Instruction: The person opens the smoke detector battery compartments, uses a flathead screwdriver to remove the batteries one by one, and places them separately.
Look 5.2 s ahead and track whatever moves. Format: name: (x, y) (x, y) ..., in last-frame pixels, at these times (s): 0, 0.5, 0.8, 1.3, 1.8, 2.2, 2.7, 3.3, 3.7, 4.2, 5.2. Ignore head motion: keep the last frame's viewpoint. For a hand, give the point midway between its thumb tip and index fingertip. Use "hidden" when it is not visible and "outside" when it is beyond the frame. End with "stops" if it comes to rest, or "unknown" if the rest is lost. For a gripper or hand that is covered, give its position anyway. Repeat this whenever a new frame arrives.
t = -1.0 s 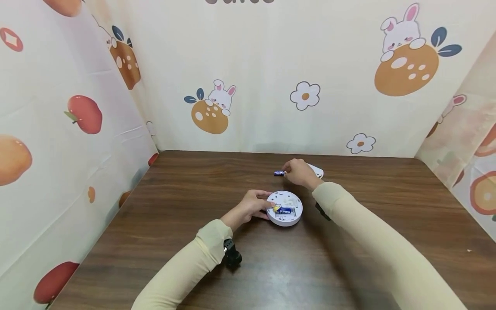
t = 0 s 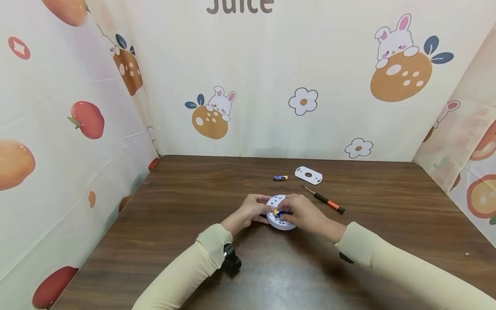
blue and yellow battery: (281, 213) (281, 208) (285, 195) (283, 181) stops
white oval cover plate: (308, 175) (308, 175) (308, 175) (308, 175) (308, 175) (308, 175) (308, 175) (304, 173) (308, 173) (309, 174) (300, 195)
right hand: (280, 217) (282, 211) (286, 199) (283, 184) (281, 184) (282, 186) (281, 185) (298, 175) (307, 173) (307, 177) (296, 199)

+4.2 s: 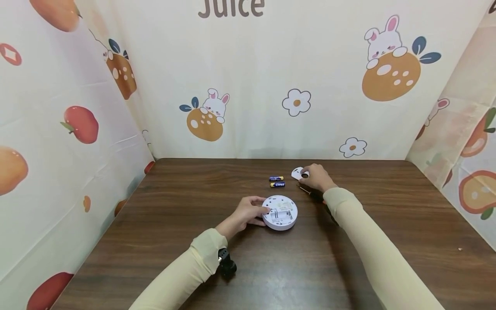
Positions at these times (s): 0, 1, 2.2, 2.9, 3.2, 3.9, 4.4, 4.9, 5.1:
white oval cover plate: (301, 174) (290, 194) (277, 208) stops
right hand: (302, 177) (291, 199) (278, 215) (277, 216) (277, 216) (288, 214) (288, 213) (290, 207) (291, 207)

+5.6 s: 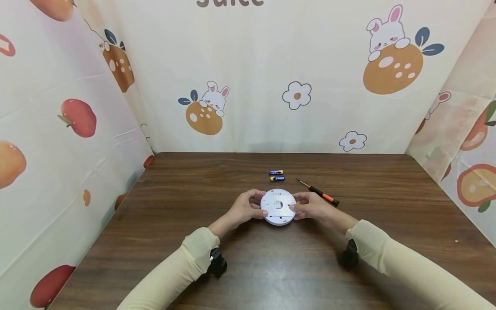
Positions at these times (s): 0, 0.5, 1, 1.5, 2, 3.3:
round white smoke detector: (278, 208) (280, 205) (280, 201) stops
left hand: (268, 206) (265, 201) (269, 199) (267, 198) (267, 196) (272, 201)
right hand: (290, 204) (292, 202) (291, 199) (291, 191) (289, 191) (287, 199)

